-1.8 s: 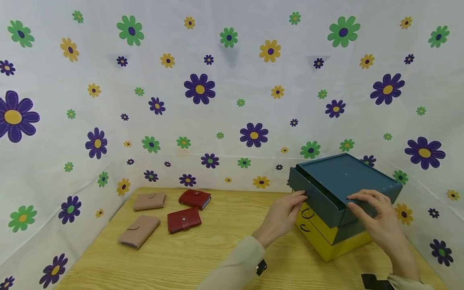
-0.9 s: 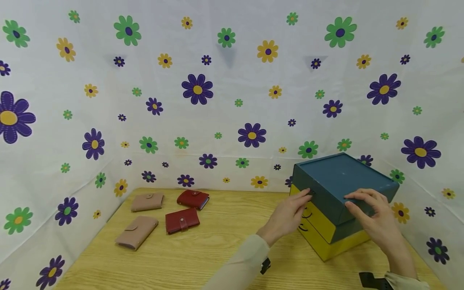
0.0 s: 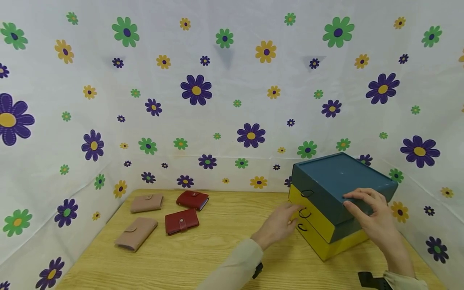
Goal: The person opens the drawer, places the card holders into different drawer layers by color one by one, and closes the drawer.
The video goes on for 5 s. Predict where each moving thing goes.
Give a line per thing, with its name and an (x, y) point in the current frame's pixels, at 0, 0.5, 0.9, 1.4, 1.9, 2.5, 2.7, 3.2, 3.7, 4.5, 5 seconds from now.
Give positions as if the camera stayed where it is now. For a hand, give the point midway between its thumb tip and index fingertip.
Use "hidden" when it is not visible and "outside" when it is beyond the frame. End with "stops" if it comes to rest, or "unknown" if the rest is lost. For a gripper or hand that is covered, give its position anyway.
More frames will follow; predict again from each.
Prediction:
yellow drawer: (312, 215) (312, 216) (310, 215) (306, 216) (300, 218) (296, 218) (295, 218) (291, 218) stops
left hand: (290, 208) (296, 214) (293, 214) (286, 216) (278, 218) (270, 219) (267, 219) (259, 220) (255, 220) (248, 220) (231, 220)

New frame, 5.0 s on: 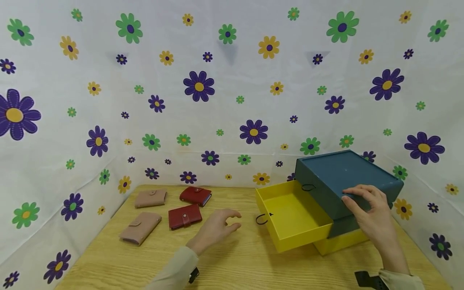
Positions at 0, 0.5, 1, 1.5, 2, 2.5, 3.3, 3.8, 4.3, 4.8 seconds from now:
red card holder with strap: (185, 216) (185, 216) (185, 216) (189, 216) (192, 216) (192, 217) (196, 218) (202, 212) (210, 197) (222, 190)
left hand: (233, 216) (211, 214) (187, 216) (178, 219) (180, 218) (181, 220) (185, 221) (190, 212) (200, 200) (211, 193)

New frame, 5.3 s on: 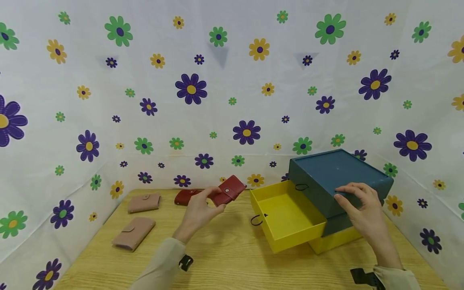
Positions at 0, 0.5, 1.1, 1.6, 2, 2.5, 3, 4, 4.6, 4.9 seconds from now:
red card holder with strap: (228, 191) (243, 189) (258, 192) (261, 196) (263, 197) (270, 201) (277, 201) (274, 204) stops
left hand: (217, 194) (230, 193) (243, 195) (247, 196) (250, 194) (259, 195) (263, 195) (251, 189) (225, 193) (210, 195)

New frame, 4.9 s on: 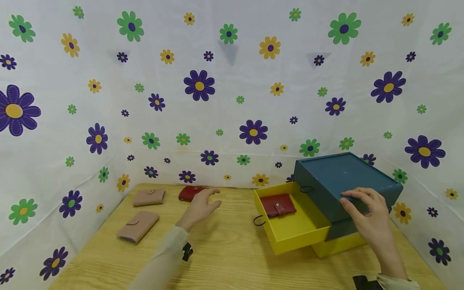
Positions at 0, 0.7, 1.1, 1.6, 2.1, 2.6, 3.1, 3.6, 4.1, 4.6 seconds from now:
rounded red card holder: (192, 193) (192, 193) (192, 193) (192, 193) (196, 194) (196, 197) (197, 202) (200, 205) (203, 207) (206, 204)
left hand: (215, 193) (193, 196) (186, 194) (183, 194) (184, 194) (185, 198) (187, 204) (190, 209) (192, 210) (197, 205)

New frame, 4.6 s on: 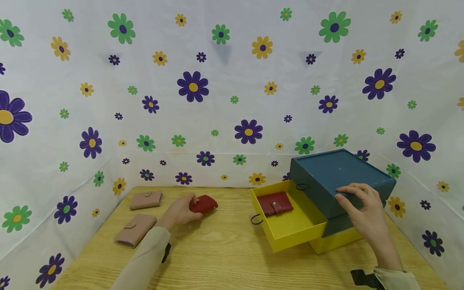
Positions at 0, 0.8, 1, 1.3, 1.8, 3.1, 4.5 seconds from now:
rounded red card holder: (203, 205) (213, 192) (216, 191) (225, 191) (239, 198) (274, 211) (292, 220)
left hand: (194, 206) (204, 193) (208, 192) (215, 193) (227, 199) (260, 212) (281, 215)

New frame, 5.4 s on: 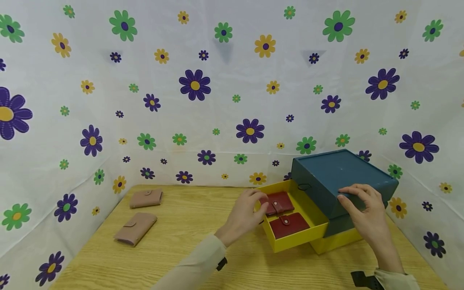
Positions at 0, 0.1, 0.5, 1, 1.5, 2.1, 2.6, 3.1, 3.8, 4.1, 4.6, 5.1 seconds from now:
yellow drawer: (287, 216) (287, 216) (287, 216) (287, 216) (287, 216) (288, 216) (288, 215) (292, 213) (298, 212) (302, 210) (308, 211) (311, 211)
left hand: (259, 198) (258, 199) (254, 203) (252, 209) (254, 214) (254, 217) (256, 216) (263, 213) (276, 209) (284, 210) (291, 211) (294, 211)

